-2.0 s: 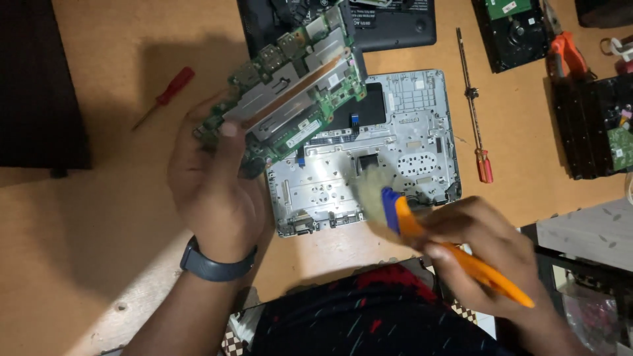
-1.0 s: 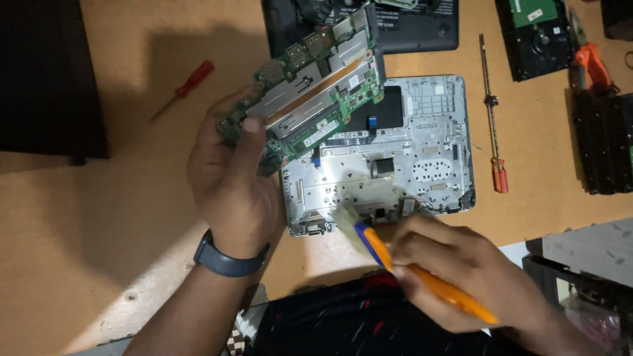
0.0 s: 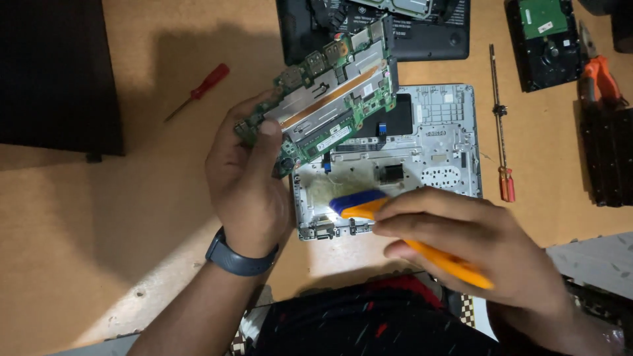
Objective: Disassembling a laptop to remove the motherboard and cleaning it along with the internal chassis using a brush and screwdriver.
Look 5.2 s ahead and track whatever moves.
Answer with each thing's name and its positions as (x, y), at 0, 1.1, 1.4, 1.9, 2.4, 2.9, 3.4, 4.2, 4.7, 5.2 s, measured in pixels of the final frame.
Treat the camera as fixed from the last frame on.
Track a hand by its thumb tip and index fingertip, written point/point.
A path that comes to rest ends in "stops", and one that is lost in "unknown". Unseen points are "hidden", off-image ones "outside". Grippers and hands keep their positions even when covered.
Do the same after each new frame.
green laptop motherboard: (322, 100) (317, 99) (317, 99) (320, 100) (319, 100) (317, 100) (317, 100) (311, 97) (300, 92) (306, 94)
orange-handled paintbrush: (396, 227) (481, 229) (441, 210) (403, 218) (360, 238) (383, 221) (382, 246) (393, 226) (384, 221) (365, 236)
left hand: (271, 123)/(267, 97) (265, 125)/(263, 100) (264, 125)/(264, 100) (267, 125)/(267, 100) (266, 124)/(264, 99) (267, 124)/(265, 98) (267, 124)/(265, 99) (259, 125)/(257, 98) (243, 119)/(238, 96) (251, 119)/(249, 95)
right hand: (396, 265)/(383, 232) (476, 264)/(459, 229) (441, 237)/(428, 223) (396, 254)/(387, 227) (353, 269)/(345, 249) (374, 257)/(367, 234) (377, 282)/(369, 258) (400, 247)/(389, 238) (383, 240)/(373, 222) (363, 256)/(357, 236)

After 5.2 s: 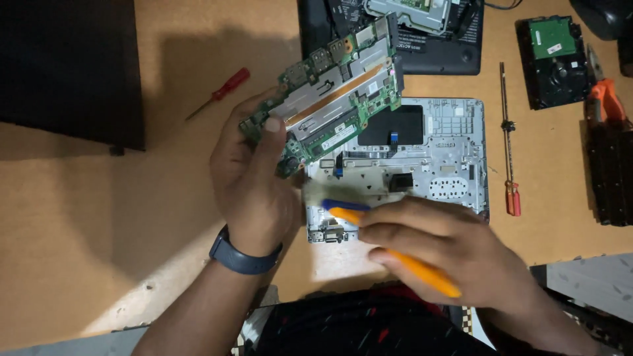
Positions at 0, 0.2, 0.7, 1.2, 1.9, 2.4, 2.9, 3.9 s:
orange-handled paintbrush: (378, 238) (384, 235) (373, 239) (402, 234) (419, 238) (413, 234) (422, 217) (400, 210)
right hand: (375, 257)/(370, 237) (379, 256)/(377, 244) (371, 259)/(365, 242) (398, 256)/(396, 240) (409, 258)/(405, 238) (412, 255)/(395, 232) (420, 236)/(411, 221) (395, 227)/(391, 215)

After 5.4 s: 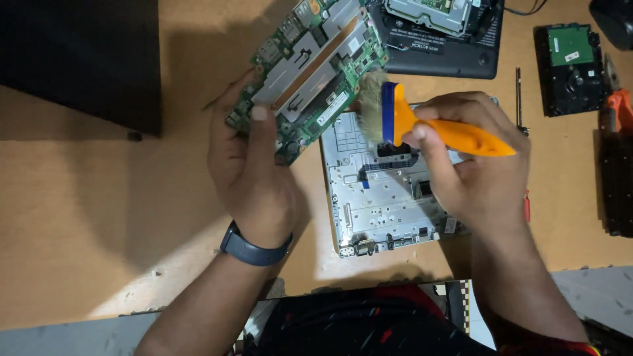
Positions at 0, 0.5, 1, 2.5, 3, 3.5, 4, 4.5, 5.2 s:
green laptop motherboard: (309, 74) (314, 74) (314, 72) (330, 80) (332, 82) (340, 85) (343, 86) (346, 89) (347, 91)
orange-handled paintbrush: (433, 129) (425, 122) (452, 99) (563, 118) (563, 129) (570, 167) (579, 185) (569, 203) (594, 221)
left hand: (260, 112)/(247, 80) (263, 112)/(251, 79) (262, 111)/(251, 80) (276, 110)/(270, 80) (279, 112)/(274, 82) (287, 113)/(284, 86) (291, 115)/(287, 83) (291, 116)/(287, 90) (296, 116)/(293, 91)
right hand: (412, 134)/(419, 124) (426, 119)/(425, 110) (446, 101)/(450, 89) (550, 112)/(561, 104) (562, 116)/(568, 108) (568, 162)/(562, 166) (580, 181)/(589, 168) (588, 202)/(574, 198) (612, 227)/(595, 228)

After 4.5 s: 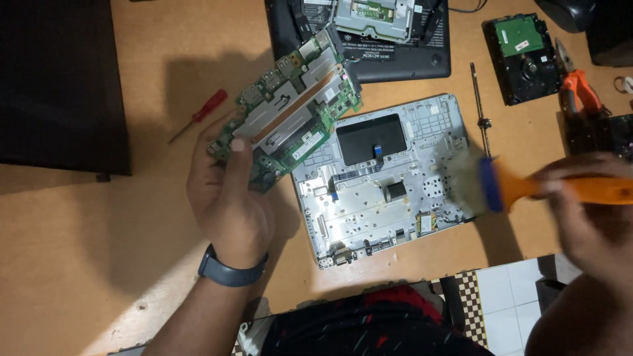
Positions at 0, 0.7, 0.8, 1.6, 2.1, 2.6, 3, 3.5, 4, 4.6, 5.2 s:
green laptop motherboard: (289, 110) (291, 111) (294, 113) (296, 114) (299, 112) (310, 116) (302, 112) (309, 112) (308, 112) (302, 112) (302, 111)
orange-handled paintbrush: (539, 187) (572, 201) (562, 213) (591, 189) (595, 249) (555, 201) (561, 182) (540, 177) (532, 157) (559, 143) (516, 188)
left hand: (237, 142)/(233, 118) (243, 141)/(239, 118) (245, 143)/(241, 120) (248, 143)/(246, 117) (251, 142)/(245, 115) (265, 143)/(257, 113) (261, 141)/(247, 109) (266, 140)/(254, 109) (265, 139)/(256, 111) (255, 138)/(250, 121) (258, 139)/(257, 119)
right hand: (556, 185)/(544, 181) (589, 205)/(575, 208) (582, 213)/(574, 221) (620, 195)/(613, 179) (603, 237)/(585, 232) (559, 207)/(549, 198) (566, 179)/(557, 171) (554, 184)/(538, 178) (534, 166)/(524, 160) (555, 135)/(552, 136) (520, 200)/(504, 189)

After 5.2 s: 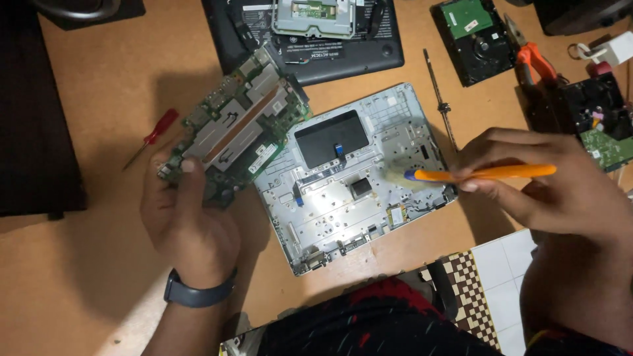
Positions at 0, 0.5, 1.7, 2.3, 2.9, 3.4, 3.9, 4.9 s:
green laptop motherboard: (235, 127) (238, 130) (249, 135) (249, 137) (235, 134) (221, 131) (217, 132) (227, 137)
orange-handled paintbrush: (463, 175) (450, 194) (382, 257) (343, 263) (333, 261) (341, 229) (503, 215) (364, 262)
left hand: (190, 162)/(190, 140) (193, 164)/(188, 134) (201, 168)/(194, 143) (200, 170)/(197, 143) (187, 168)/(184, 144) (172, 170)/(167, 145) (171, 170)/(170, 143) (182, 172)/(176, 145)
right hand: (468, 187)/(452, 177) (494, 222)/(446, 201) (409, 270)/(373, 263) (353, 289)/(335, 274) (369, 277)/(329, 265) (352, 235)/(342, 228) (529, 229)/(510, 213) (358, 266)/(325, 224)

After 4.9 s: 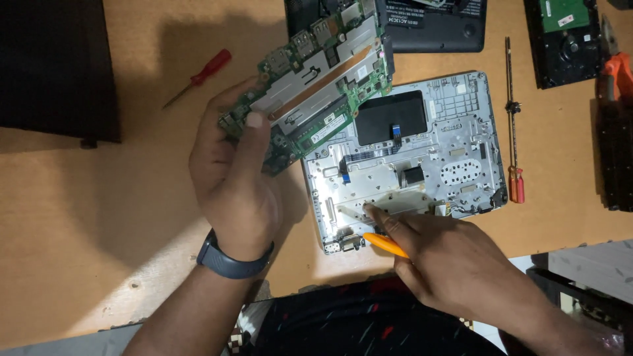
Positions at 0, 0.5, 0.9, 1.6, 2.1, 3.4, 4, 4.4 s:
orange-handled paintbrush: (408, 253) (416, 245) (454, 223) (392, 253) (387, 245) (434, 233) (425, 242) (461, 222)
right hand: (401, 255)/(369, 206) (409, 250)/(377, 213) (449, 243)/(440, 228) (401, 278)/(382, 259) (384, 267)/(380, 247) (415, 254)/(413, 241) (422, 259)/(416, 248) (450, 238)/(440, 230)

